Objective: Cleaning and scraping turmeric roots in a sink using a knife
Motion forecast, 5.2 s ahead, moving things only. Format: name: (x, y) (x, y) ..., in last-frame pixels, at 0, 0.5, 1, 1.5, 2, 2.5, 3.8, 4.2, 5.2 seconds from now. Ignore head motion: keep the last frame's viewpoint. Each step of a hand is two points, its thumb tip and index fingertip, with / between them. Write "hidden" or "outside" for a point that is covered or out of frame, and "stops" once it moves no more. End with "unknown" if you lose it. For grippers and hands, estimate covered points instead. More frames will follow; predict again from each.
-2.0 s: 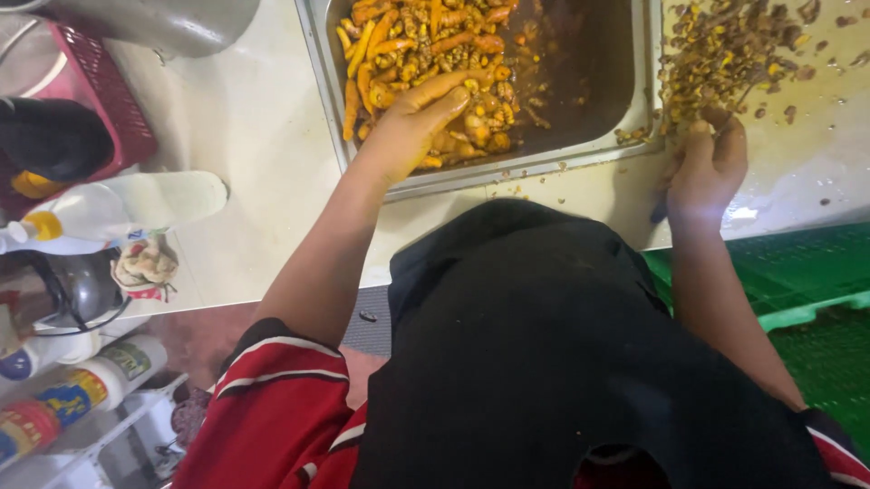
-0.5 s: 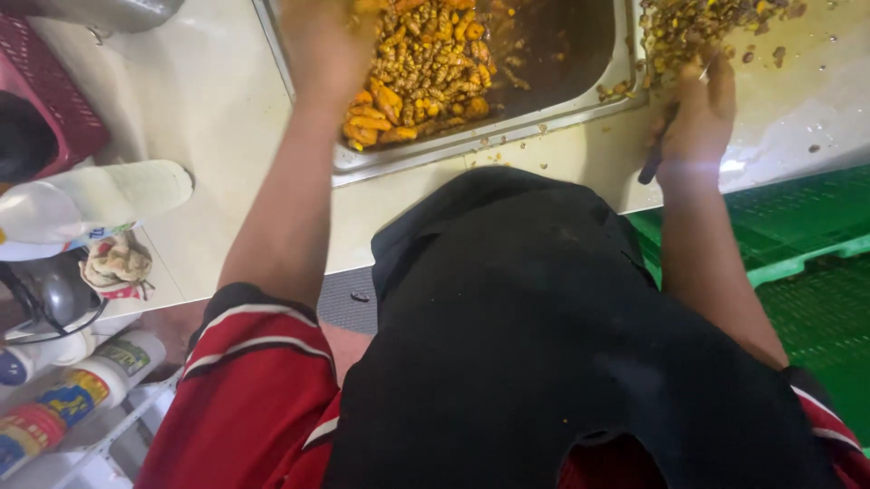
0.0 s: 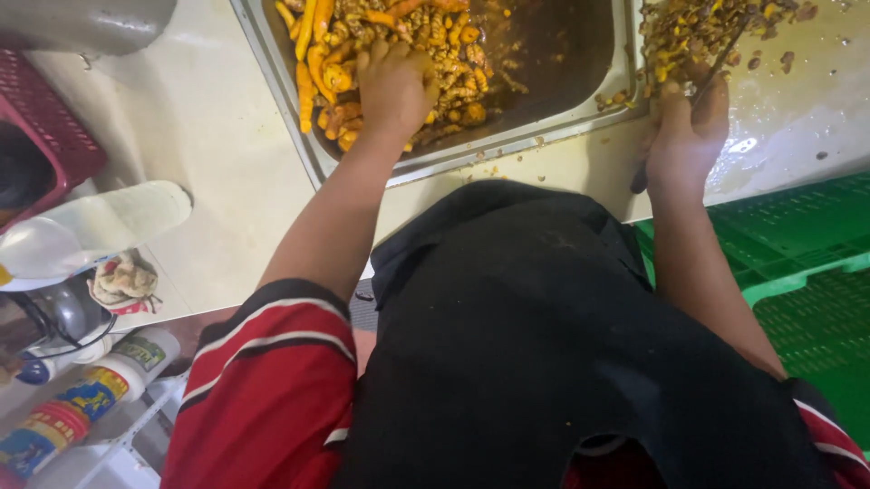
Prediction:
black-handled knife: (696, 98) (695, 106) (698, 103) (673, 119) (516, 148) (620, 118) (580, 88) (546, 132) (686, 118)
small turmeric piece: hidden hidden hidden (407, 83) (478, 110) (400, 55) hidden hidden hidden
small turmeric piece: hidden hidden hidden hidden hidden hidden (441, 38) (486, 112) hidden
left hand: (437, 85)/(431, 77) (417, 91)/(439, 66) (434, 85)/(438, 59) (425, 68)/(429, 56) (475, 115)/(490, 94) (409, 61)/(411, 47) (440, 49)/(453, 30) (474, 122)/(483, 99) (421, 59)/(412, 67)
right hand: (679, 87)/(685, 68) (676, 95)/(678, 81) (676, 98)/(674, 81) (697, 87)/(719, 51) (514, 165)/(506, 106) (610, 151)/(634, 50) (587, 105)/(585, 66) (557, 160)/(554, 96) (680, 107)/(685, 84)

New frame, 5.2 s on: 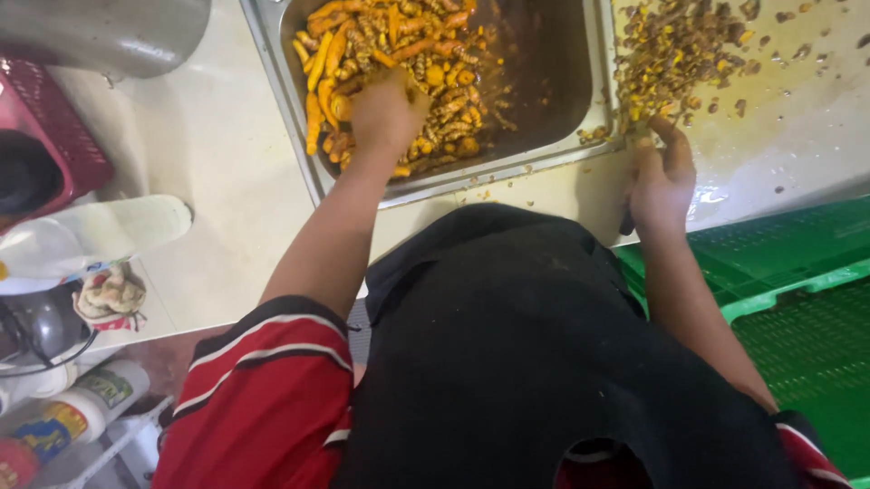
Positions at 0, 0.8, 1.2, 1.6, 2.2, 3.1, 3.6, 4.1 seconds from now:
black-handled knife: (652, 152) (665, 152) (532, 151) (509, 166) (512, 165) (592, 137) (514, 168) (639, 152)
small turmeric piece: hidden (434, 74) (453, 88) (467, 111) (478, 116) (487, 137) (482, 143) (491, 156)
left hand: (418, 96)/(410, 103) (430, 88)/(431, 68) (451, 99)/(445, 71) (468, 109)/(469, 91) (477, 114)/(470, 104) (485, 144)/(491, 112) (495, 156)/(498, 127) (481, 147)/(489, 119)
right hand: (647, 142)/(650, 123) (646, 143)/(653, 126) (533, 159)/(529, 98) (503, 183)/(504, 121) (512, 180)/(512, 129) (585, 157)/(599, 89) (520, 189)/(513, 135) (631, 139)/(652, 67)

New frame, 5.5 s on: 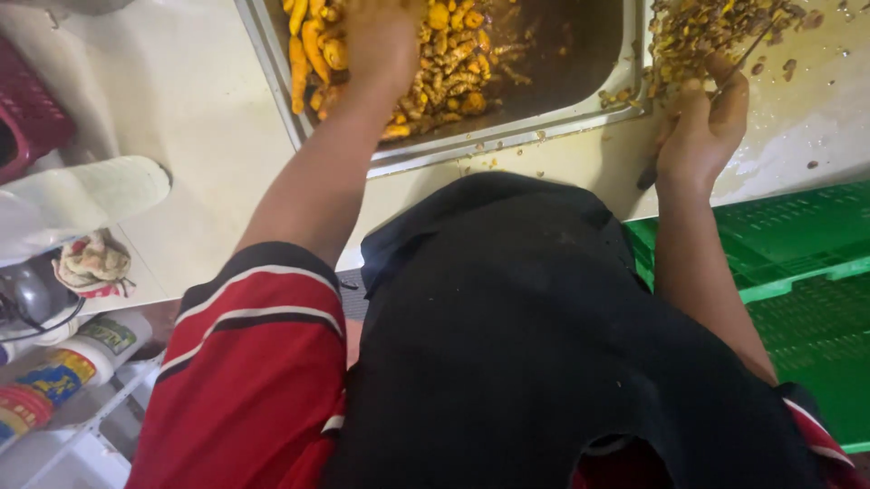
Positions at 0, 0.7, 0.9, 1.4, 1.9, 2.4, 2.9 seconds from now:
black-handled knife: (710, 95) (713, 95) (716, 93) (713, 96) (712, 98) (772, 51) (768, 67)
heap of turmeric roots: (401, 57) (397, 46) (398, 40) (396, 23) (396, 26) (388, 34) (388, 34)
left hand: (433, 66)/(435, 63) (438, 101)/(442, 103) (430, 100)/(432, 112) (435, 94)/(434, 97) (456, 93)/(456, 87) outside outside
right hand: (700, 85)/(707, 61) (700, 86)/(704, 64) (706, 86)/(706, 65) (705, 90)/(709, 69) (709, 91)/(714, 68) (743, 80)/(810, 38) outside

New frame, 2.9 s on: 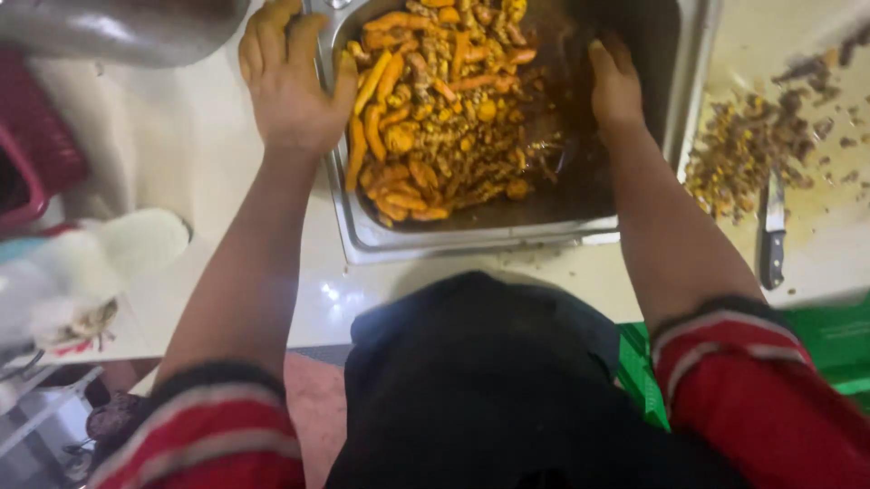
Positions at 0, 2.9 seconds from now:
heap of turmeric roots: (442, 115) (501, 130)
left hand: (347, 57)/(324, 18) (364, 49)/outside
right hand: (599, 46)/(607, 36) (569, 144)/(580, 125)

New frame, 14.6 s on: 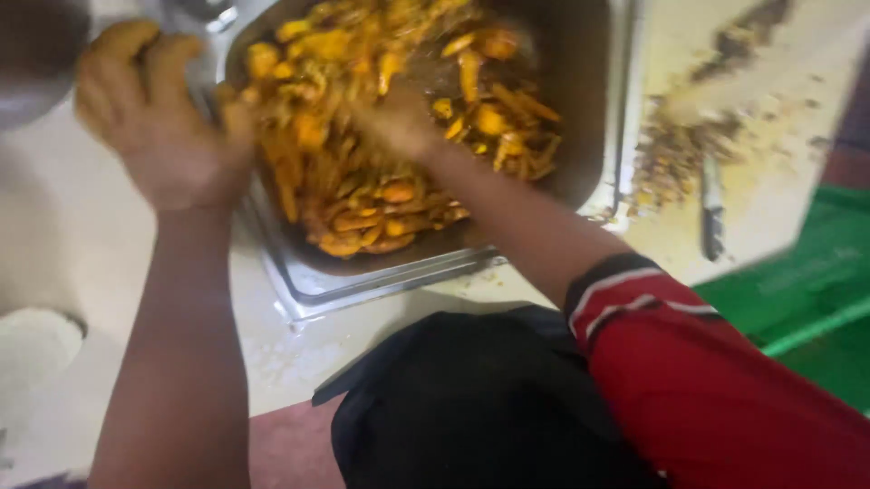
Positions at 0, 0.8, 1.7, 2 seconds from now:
heap of turmeric roots: (394, 125) (393, 118) (414, 117) (410, 104)
left hand: (235, 103)/(201, 46) (219, 100)/(188, 47) (223, 88)/(192, 37) (231, 93)/(202, 35)
right hand: (361, 98)/(378, 120) (393, 199)/(404, 144) (461, 158)/(468, 133) (401, 131)/(399, 123)

